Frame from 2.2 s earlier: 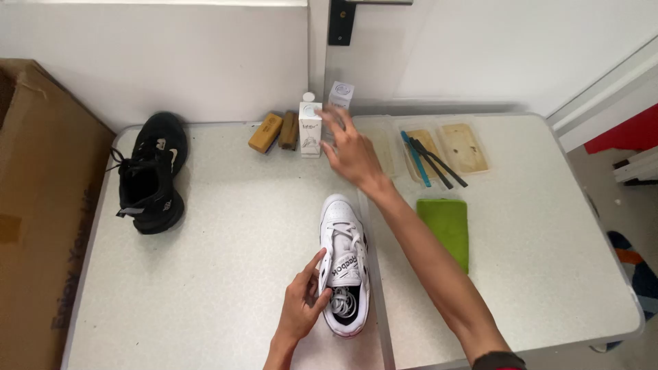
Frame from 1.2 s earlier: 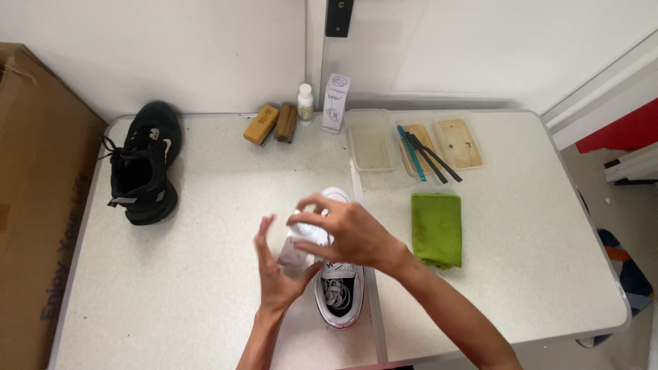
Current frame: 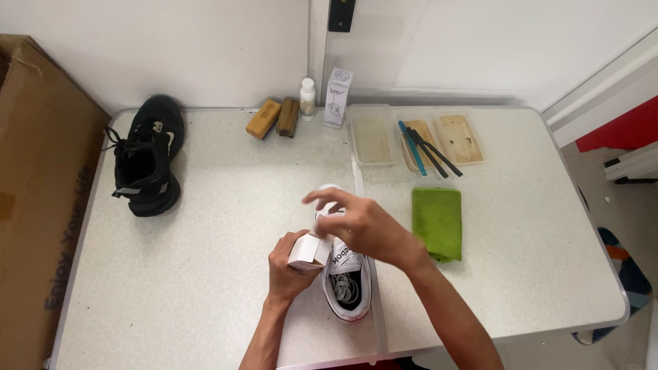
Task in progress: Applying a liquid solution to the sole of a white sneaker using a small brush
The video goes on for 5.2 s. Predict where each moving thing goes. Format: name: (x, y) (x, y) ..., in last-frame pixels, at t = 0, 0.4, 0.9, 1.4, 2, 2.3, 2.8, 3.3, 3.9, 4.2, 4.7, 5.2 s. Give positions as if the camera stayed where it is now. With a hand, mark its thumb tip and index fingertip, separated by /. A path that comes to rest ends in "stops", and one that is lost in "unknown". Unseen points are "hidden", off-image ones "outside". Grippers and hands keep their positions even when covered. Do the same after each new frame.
small white carton: (308, 252) (302, 248) (303, 252) (302, 248) (293, 236) (288, 222) (289, 223) (289, 225) (288, 225) (286, 221) stops
white plastic bottle: hidden hidden hidden hidden (331, 228) (399, 218) (400, 210) (393, 217) (388, 240) (382, 236) (390, 238) (398, 240)
left hand: (322, 254)/(310, 234) (316, 254)/(306, 237) (301, 241)/(291, 227) (292, 238)/(287, 225) (308, 239)/(284, 220) (308, 236)/(272, 211) (311, 235)/(285, 220) (312, 235)/(288, 223) (311, 236)/(288, 223) (309, 237)/(274, 211) (308, 238)/(282, 215) (312, 237)/(281, 213)
right hand: (318, 230)/(326, 234) (326, 226)/(306, 247) (321, 244)/(326, 244) (313, 249)/(320, 245) (369, 225)/(359, 206) (440, 190)/(422, 183) (425, 206)/(409, 190) (396, 217)/(389, 198) (394, 238)/(379, 237) (378, 241)/(372, 225) (388, 240)/(378, 237) (420, 224)/(394, 247)

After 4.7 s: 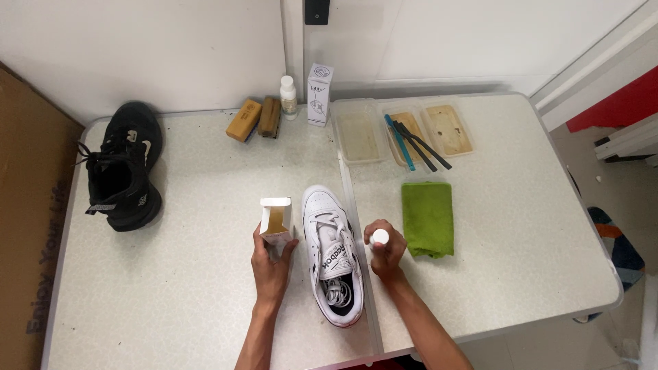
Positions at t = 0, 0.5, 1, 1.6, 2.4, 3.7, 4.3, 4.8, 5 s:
white plastic bottle: (379, 239) (388, 240) (390, 237) (363, 192) (379, 113) (399, 128) (401, 137) (392, 168) (387, 177)
right hand: (378, 242)/(367, 238) (409, 223)/(384, 247) (403, 225)/(377, 245) (358, 207)/(369, 182) (367, 93)/(371, 111) (406, 103)/(406, 121) (423, 123)/(420, 115) (418, 157)/(407, 142) (404, 165)/(400, 151)

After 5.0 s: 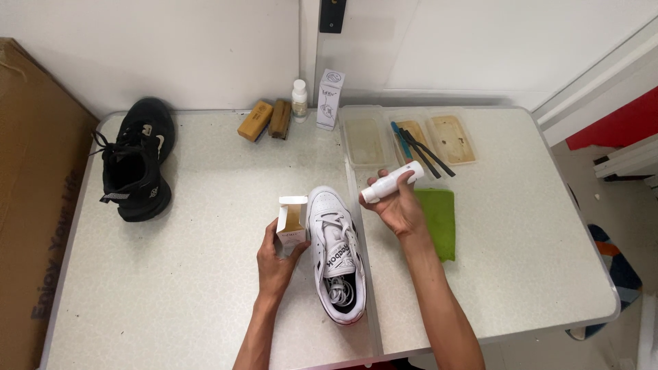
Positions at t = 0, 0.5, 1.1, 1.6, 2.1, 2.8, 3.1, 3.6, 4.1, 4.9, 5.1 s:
white plastic bottle: (393, 182) (375, 170) (317, 122) (299, 122) stops
left hand: (312, 244)/(284, 218) (312, 245)/(284, 218) (312, 245)/(283, 218) (311, 245)/(284, 218) (307, 241)/(281, 217) (306, 244)/(285, 222) (311, 245)/(288, 220) (310, 244)/(295, 226) (304, 244)/(292, 228) (308, 244)/(295, 223) (309, 244)/(296, 223)
right hand: (409, 171)/(406, 158) (356, 182)/(370, 159) (310, 124)/(322, 103) (297, 125)/(303, 99) (294, 172)/(288, 162) (287, 249)/(274, 224) (288, 230)/(274, 214) (287, 233)/(274, 226) (291, 243)/(273, 219) (296, 224)/(284, 217) (298, 224)/(284, 215)

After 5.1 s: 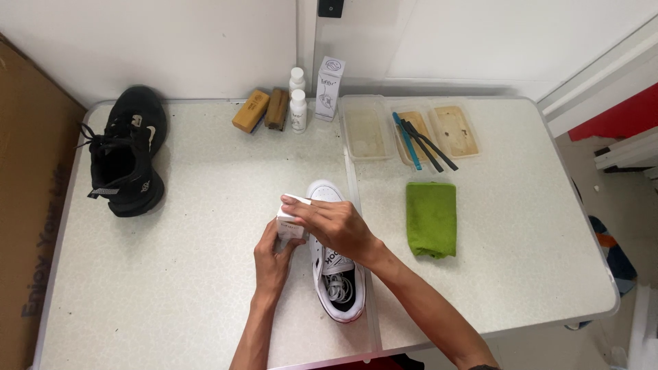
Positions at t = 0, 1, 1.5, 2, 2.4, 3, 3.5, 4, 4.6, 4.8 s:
small white carton: (291, 221) (287, 226) (286, 227) (283, 232) (292, 222) (324, 121) (328, 108) (330, 105) stops
left hand: (306, 239)/(292, 216) (306, 237)/(283, 210) (303, 240)/(284, 221) (302, 243)/(278, 218) (309, 238)/(283, 211) (294, 230)/(297, 219) (292, 229)/(299, 220) (291, 230)/(300, 222) (342, 270)/(306, 217) (333, 268)/(305, 221)
right hand: (295, 219)/(280, 210) (288, 230)/(277, 224) (291, 233)/(272, 222) (279, 246)/(274, 238) (301, 235)/(281, 216) (326, 126)/(332, 91) (329, 110)/(339, 65) (335, 110)/(319, 68) (358, 169)/(372, 135) (367, 204)/(365, 188)

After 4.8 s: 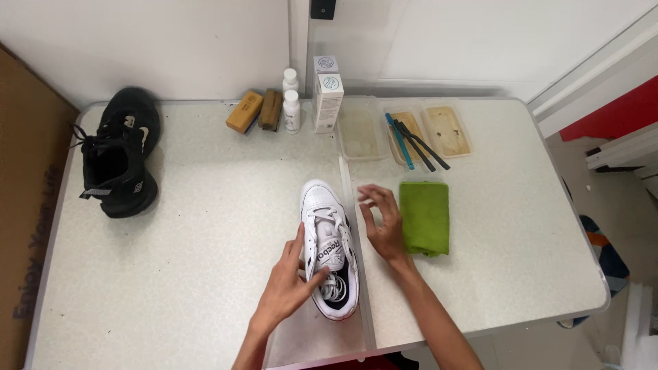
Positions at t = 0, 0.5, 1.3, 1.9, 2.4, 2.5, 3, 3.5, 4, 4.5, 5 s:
white Reebok sneaker: (329, 250) (319, 246) (345, 258) (327, 268) stops
black toothbrush: (423, 145) (423, 145) (423, 145) (423, 145) (423, 145) (423, 145) (436, 136) (439, 211) (440, 223) (441, 221) (438, 205)
left hand: (329, 268)/(301, 222) (315, 280)/(329, 252) (327, 267)/(335, 265) (308, 259)/(312, 232) (310, 258)/(316, 231) (310, 257)/(317, 231) (310, 256)/(317, 231) (309, 252)/(309, 226) (308, 251)/(308, 223) (310, 253)/(317, 233) (310, 250)/(312, 225)
right hand: (362, 205)/(360, 189) (371, 228)/(373, 180) (358, 262)/(355, 215) (350, 235)/(342, 209) (414, 149)/(413, 133) (416, 145)/(411, 135) (436, 139)/(433, 131) (431, 216)/(431, 207) (434, 221)/(429, 222) (423, 214)/(424, 218) (423, 205)/(427, 209)

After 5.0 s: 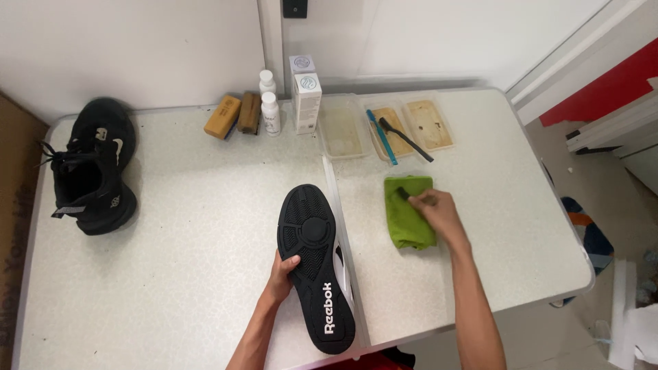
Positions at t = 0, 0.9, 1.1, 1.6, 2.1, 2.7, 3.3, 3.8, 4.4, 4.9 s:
white Reebok sneaker: (316, 267) (311, 268) (311, 268) (311, 270) (312, 269) (275, 241) (266, 239) (257, 237) stops
black toothbrush: (422, 199) (362, 135) (352, 140) (373, 141) (362, 145) (362, 200) (357, 214) (356, 204) stops
clear plastic tray: (344, 127) (344, 127) (344, 127) (344, 127) (345, 128) (346, 173) (334, 208) (333, 208) (337, 222) (334, 224)
left hand: (298, 253)/(299, 227) (302, 257)/(309, 233) (302, 256)/(309, 233) (302, 256)/(310, 234) (300, 253)/(308, 234) (257, 223)/(253, 214) (252, 197)/(247, 178) (368, 295)/(363, 263) (353, 265)/(346, 261) (327, 256)/(323, 250)
right hand: (408, 199)/(412, 203) (346, 133)/(345, 127) (356, 147)/(337, 135) (378, 144)/(378, 142) (374, 142)/(375, 145) (376, 204)/(371, 208) (369, 201)/(372, 205) (368, 179)/(368, 191) (371, 175)/(370, 188) (376, 178)/(376, 189)

